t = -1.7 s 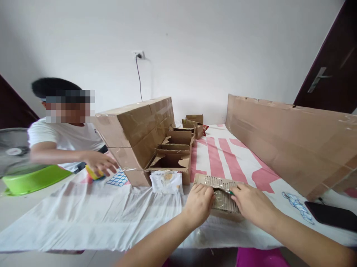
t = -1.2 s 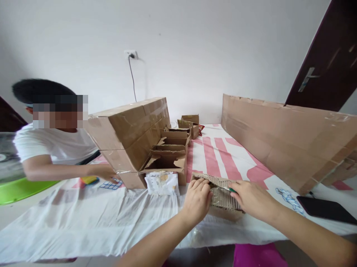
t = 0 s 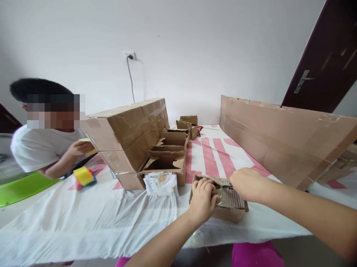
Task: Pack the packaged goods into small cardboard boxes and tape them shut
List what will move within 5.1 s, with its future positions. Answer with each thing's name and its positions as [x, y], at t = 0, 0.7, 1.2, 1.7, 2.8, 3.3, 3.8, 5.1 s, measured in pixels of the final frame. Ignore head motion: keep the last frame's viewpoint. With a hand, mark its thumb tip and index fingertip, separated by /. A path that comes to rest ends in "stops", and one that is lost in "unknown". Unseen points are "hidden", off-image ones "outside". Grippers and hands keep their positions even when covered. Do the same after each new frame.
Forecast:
green utility knife: [228, 186] [233, 187] [294, 186] hidden [253, 204] hidden hidden hidden
left hand: [214, 195]/[215, 193] [216, 196]/[218, 193] [217, 196]/[218, 193] [216, 198]/[218, 195] [206, 199]/[206, 199] [208, 210]/[204, 204] [205, 203]/[199, 185] [199, 215]/[197, 217]
right hand: [237, 186]/[235, 189] [245, 186]/[241, 189] [254, 187]/[251, 192] unknown

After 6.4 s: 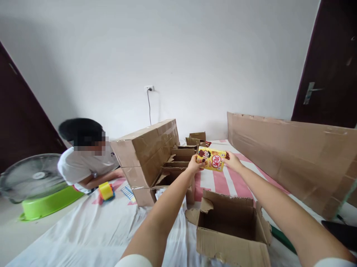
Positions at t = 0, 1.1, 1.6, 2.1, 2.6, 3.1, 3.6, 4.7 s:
small cardboard box with torn corrugated flaps: [230, 228] [230, 228] [230, 228] [220, 222] [210, 216] [209, 212] [209, 211] [213, 212]
yellow snack box: [211, 159] [163, 201] [160, 217] [181, 222] [170, 213] [173, 214] [174, 215] [179, 220]
left hand: [206, 159]/[202, 155] [155, 215]/[155, 210] [153, 231]/[153, 222] [172, 232]/[175, 221] [170, 228]/[169, 215] [173, 229]/[174, 220] [174, 231]/[173, 221] [181, 233]/[179, 221]
right hand: [219, 155]/[220, 150] [277, 236]/[266, 203] [251, 248]/[252, 206] unknown

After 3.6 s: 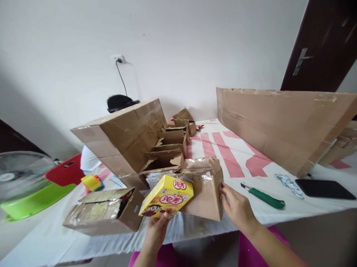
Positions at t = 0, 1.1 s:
right hand: [225, 195]/[218, 191] [236, 189]/[233, 191]

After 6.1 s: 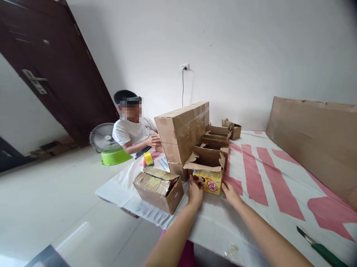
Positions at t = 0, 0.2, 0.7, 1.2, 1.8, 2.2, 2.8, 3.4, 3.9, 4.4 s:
green utility knife: [322, 251] [322, 251] [322, 251] [322, 251] [322, 251] [322, 251] [322, 251] [322, 251] [322, 251] [332, 246]
small cardboard box with shiny tape: [158, 189] [158, 189] [160, 191] [168, 194] [196, 201] [277, 190] [263, 209] [259, 215] [259, 216] [261, 217]
left hand: [203, 186]/[192, 174] [203, 192]/[192, 182] [143, 180]/[137, 177] [150, 187]/[145, 192] [179, 215]/[180, 207] [245, 210]/[240, 210] [245, 213]/[244, 214] [242, 214]/[240, 212] [237, 215]/[240, 210] [242, 217]/[242, 212]

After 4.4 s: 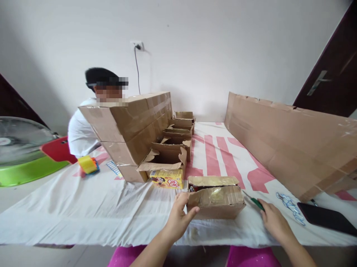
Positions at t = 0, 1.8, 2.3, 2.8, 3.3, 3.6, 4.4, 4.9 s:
green utility knife: [258, 203] [254, 182] [256, 187] [257, 190] [253, 215] [254, 230] stops
left hand: [197, 205]/[197, 200] [194, 209]/[199, 208] [198, 213]/[201, 215] [186, 216]/[200, 212] [188, 217]/[196, 211] [191, 213]/[196, 210] [189, 209]/[196, 207] [187, 210]/[195, 208]
right hand: [264, 209]/[257, 200] [256, 181]/[255, 182] unknown

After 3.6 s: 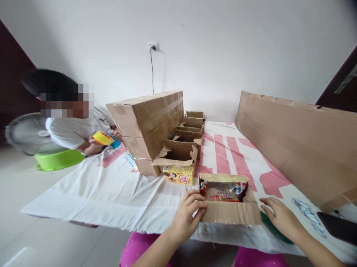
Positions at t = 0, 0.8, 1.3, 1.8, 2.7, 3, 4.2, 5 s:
small cardboard box with shiny tape: [226, 200] [227, 197] [228, 198] [227, 199] [226, 202] [224, 204] [238, 179] [234, 195]
red and clear rice cracker bag: [224, 191] [220, 193] [222, 191] [221, 196] [221, 184] [215, 179] [169, 184] [173, 184]
left hand: [202, 208]/[207, 207] [200, 205]/[207, 203] [198, 205]/[206, 204] [207, 201]/[209, 186] [205, 189]/[202, 184] [197, 180]/[198, 175] [155, 183]/[153, 184] [176, 199]/[174, 192]
right hand: [264, 205]/[260, 201] [229, 188]/[227, 182] [235, 181]/[234, 185] [242, 203]/[236, 203] [242, 205]/[247, 179] [242, 204]/[243, 184] [259, 185]/[257, 188] [259, 200]/[260, 203]

